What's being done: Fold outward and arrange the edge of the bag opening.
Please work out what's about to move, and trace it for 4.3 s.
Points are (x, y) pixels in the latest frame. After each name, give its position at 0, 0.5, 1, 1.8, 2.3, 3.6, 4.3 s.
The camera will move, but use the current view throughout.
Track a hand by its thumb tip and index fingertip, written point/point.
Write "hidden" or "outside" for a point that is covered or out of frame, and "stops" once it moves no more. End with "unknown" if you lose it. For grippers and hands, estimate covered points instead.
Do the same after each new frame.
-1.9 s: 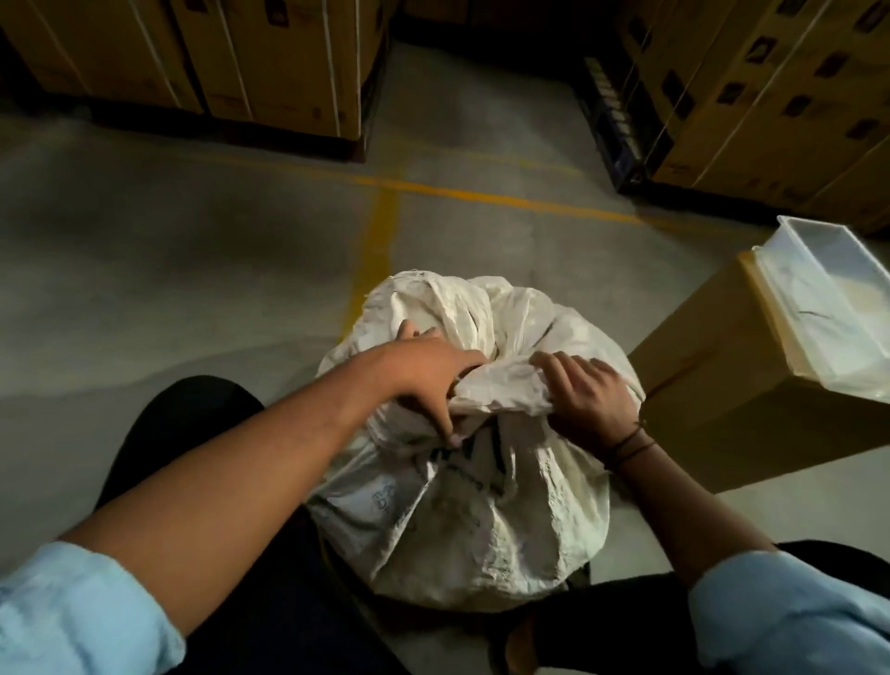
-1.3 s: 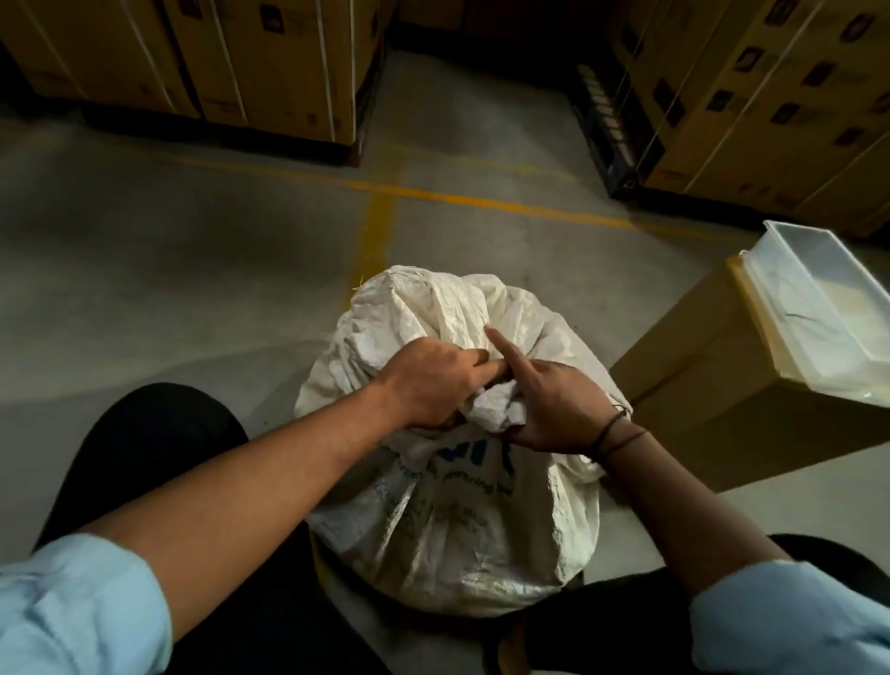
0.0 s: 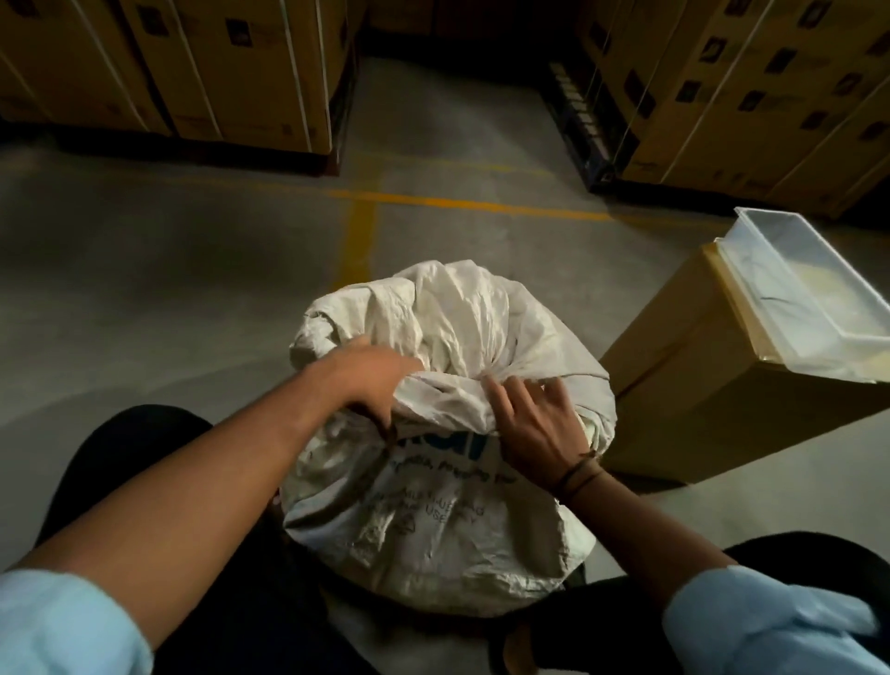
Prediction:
left hand: (398, 440)/(418, 387) (419, 412)/(445, 392) (422, 446)/(430, 421) (401, 442)/(421, 366) (387, 351)/(421, 334) (389, 263)/(407, 286) (438, 348)/(358, 328)
right hand: (507, 415)/(493, 372) (447, 424)/(455, 383) (428, 472)/(431, 405) (457, 404)/(462, 396) (460, 377)/(452, 347) (413, 481)/(377, 433) (427, 492)/(380, 441)

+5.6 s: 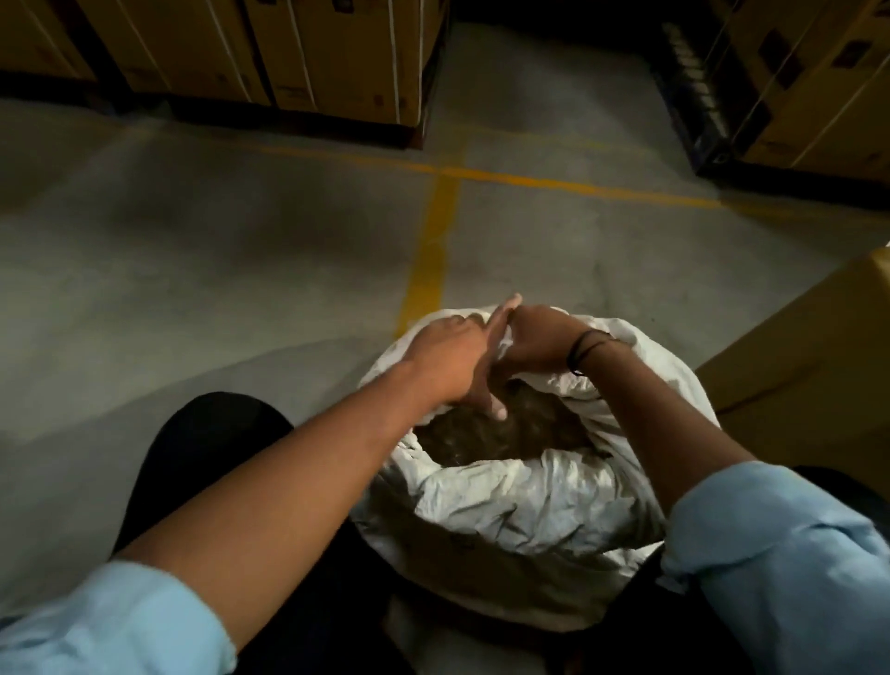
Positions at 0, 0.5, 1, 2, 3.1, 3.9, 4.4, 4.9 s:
white woven sack: (528, 470) (518, 466) (521, 473) (510, 463) (531, 457) (533, 471) (555, 459) (539, 464)
left hand: (505, 408)/(520, 292) (440, 374)/(429, 356) (522, 390)/(518, 363) (505, 397)/(494, 341) (597, 344)/(608, 318) (604, 389)/(592, 371) (631, 403)/(729, 360) (655, 398)/(642, 373)
right hand: (491, 370)/(499, 345) (543, 381)/(538, 342) (535, 390)/(545, 319) (589, 394)/(608, 379) (621, 390)/(640, 335) (587, 438)/(664, 380) (682, 463)/(662, 429) (630, 444)/(677, 428)

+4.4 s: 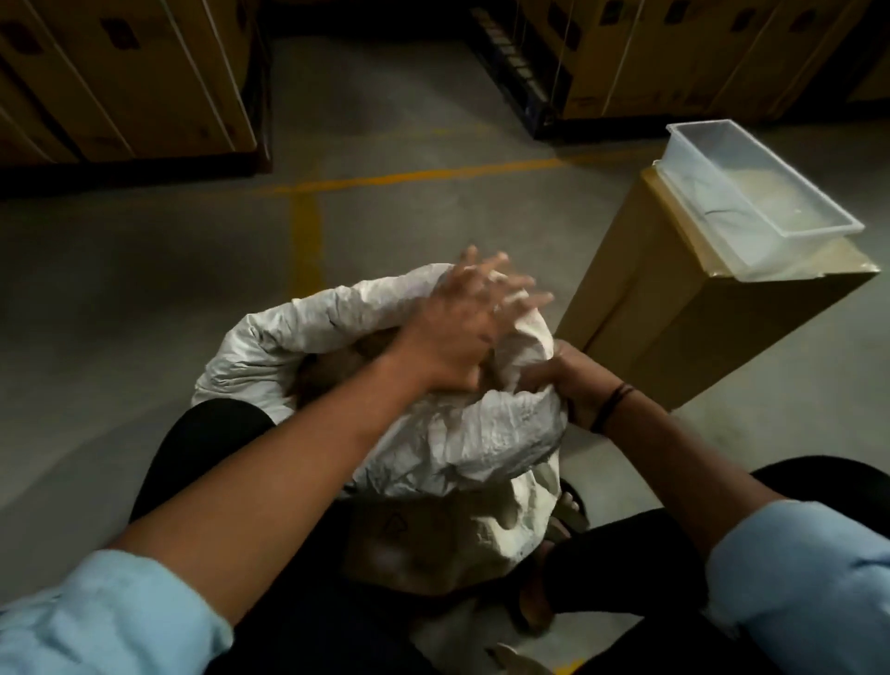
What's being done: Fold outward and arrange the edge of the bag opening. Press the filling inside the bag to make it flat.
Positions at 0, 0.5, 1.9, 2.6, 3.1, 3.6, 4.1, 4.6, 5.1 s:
white woven sack: (417, 429) (416, 438) (397, 433) (418, 429) (415, 436) (425, 434) (426, 436) (424, 429) (430, 415)
left hand: (472, 356)/(532, 293) (497, 345)/(485, 327) (411, 444)/(405, 425) (422, 447)/(432, 428) (407, 485)/(401, 455) (415, 551)/(426, 506) (315, 401)/(246, 463) (297, 366)/(289, 407) (356, 391)/(319, 354)
right hand: (516, 393)/(498, 370) (484, 392)/(522, 364) (423, 458)/(406, 390) (463, 478)/(454, 404) (433, 458)/(430, 421) (432, 544)/(394, 418) (423, 497)/(404, 440) (417, 509)/(395, 453) (420, 505)/(397, 448)

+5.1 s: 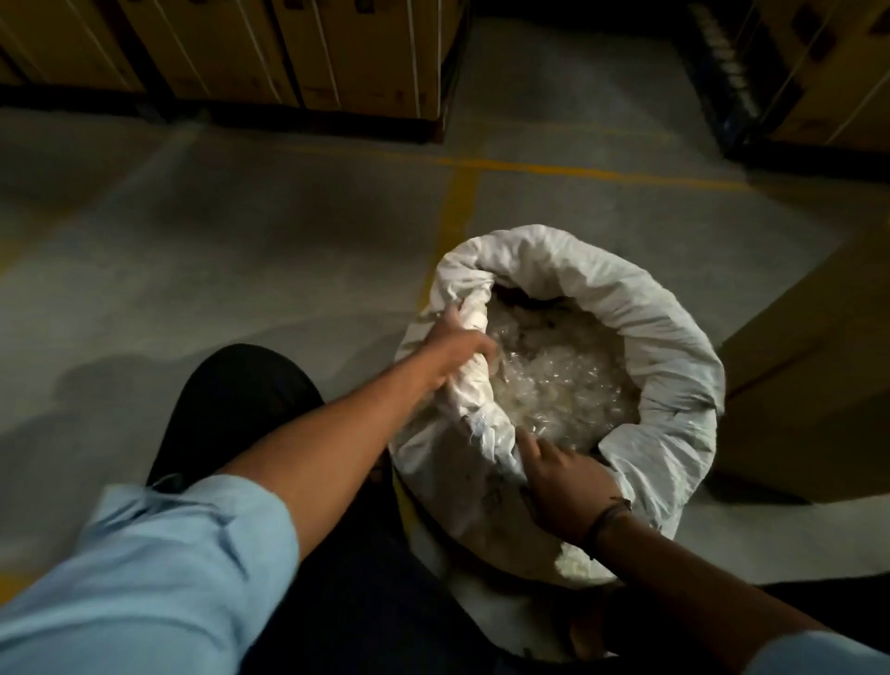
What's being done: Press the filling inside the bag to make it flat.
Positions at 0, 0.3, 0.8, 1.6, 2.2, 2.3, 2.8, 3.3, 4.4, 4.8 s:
white woven sack: (556, 404) (545, 412) (543, 409) (512, 413) (543, 415) (540, 415) (549, 414) (558, 416) (546, 426) (535, 426)
left hand: (495, 357)/(465, 314) (471, 382)/(415, 330) (487, 335)/(435, 264) (481, 278)/(480, 290) (526, 315)/(527, 256) (527, 310)/(525, 261) (525, 314)/(526, 272) (564, 303)/(570, 300) (644, 357)/(676, 316) (664, 556)/(616, 440)
right hand: (523, 483)/(515, 423) (498, 496)/(484, 448) (474, 431)/(477, 338) (525, 306)/(549, 298) (549, 293)/(574, 235) (542, 299)/(575, 242) (592, 312)/(609, 308) (632, 353)/(671, 309) (665, 405)/(675, 408) (659, 379)/(648, 386)

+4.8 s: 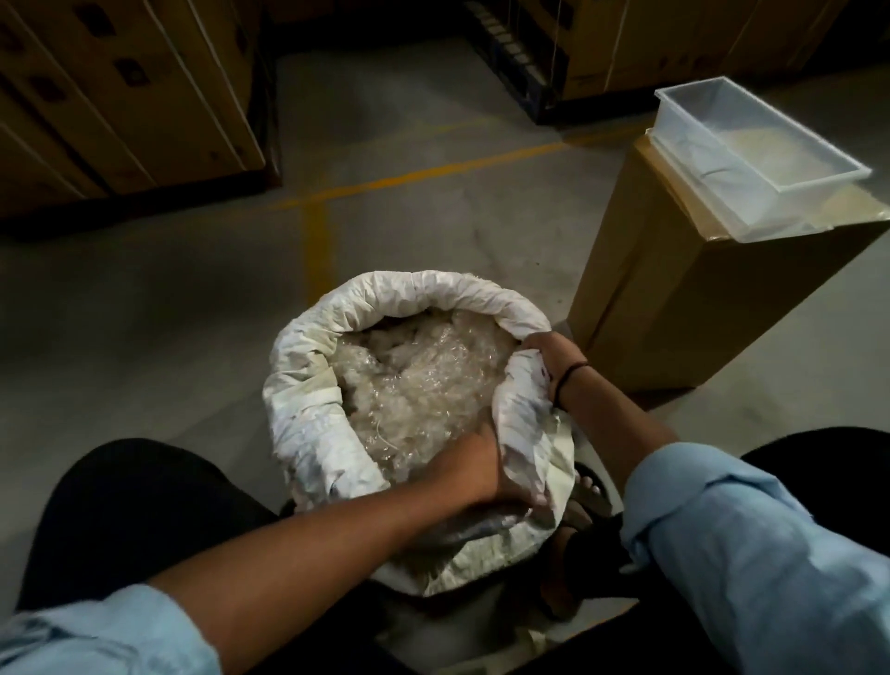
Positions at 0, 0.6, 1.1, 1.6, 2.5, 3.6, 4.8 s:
white woven sack: (421, 429) (426, 425) (426, 422) (432, 419) (444, 416) stops
left hand: (553, 499)/(494, 411) (482, 449)/(474, 436) (491, 481)/(483, 457) (469, 525)/(450, 468) (378, 424)/(275, 398) (330, 406)/(256, 395) (294, 390)/(261, 347)
right hand: (510, 342)/(513, 349) (513, 467)/(453, 387) (483, 425)/(476, 414) (509, 439)/(464, 395) (450, 508)/(423, 469) (449, 539)/(421, 478) (436, 527)/(432, 485)

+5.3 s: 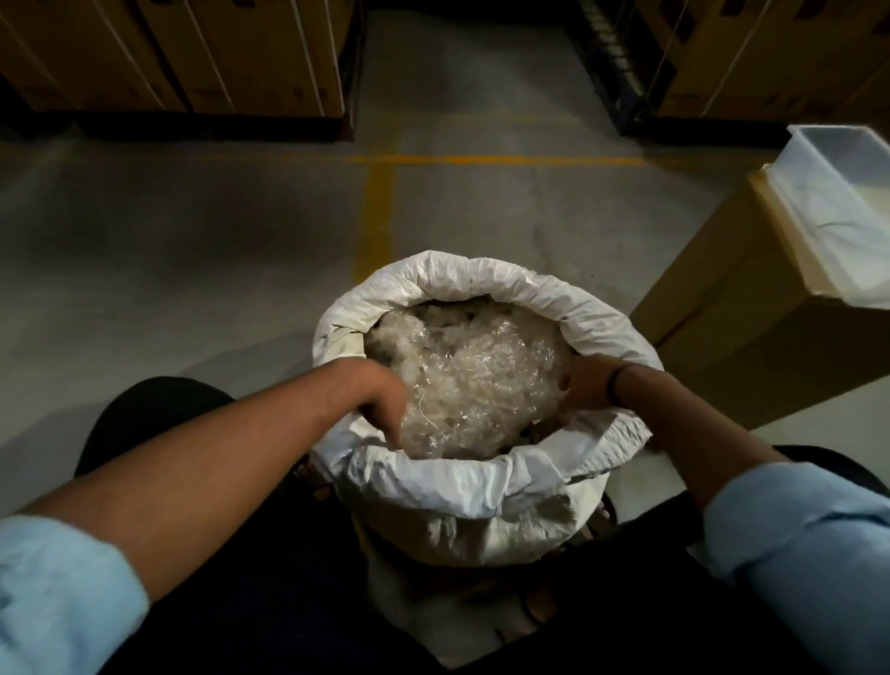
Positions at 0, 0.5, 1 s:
left hand: (400, 445)/(379, 437) (453, 406)/(434, 390) (453, 420)/(476, 352)
right hand: (559, 408)/(565, 393) (492, 373)/(496, 359) (479, 447)/(480, 353)

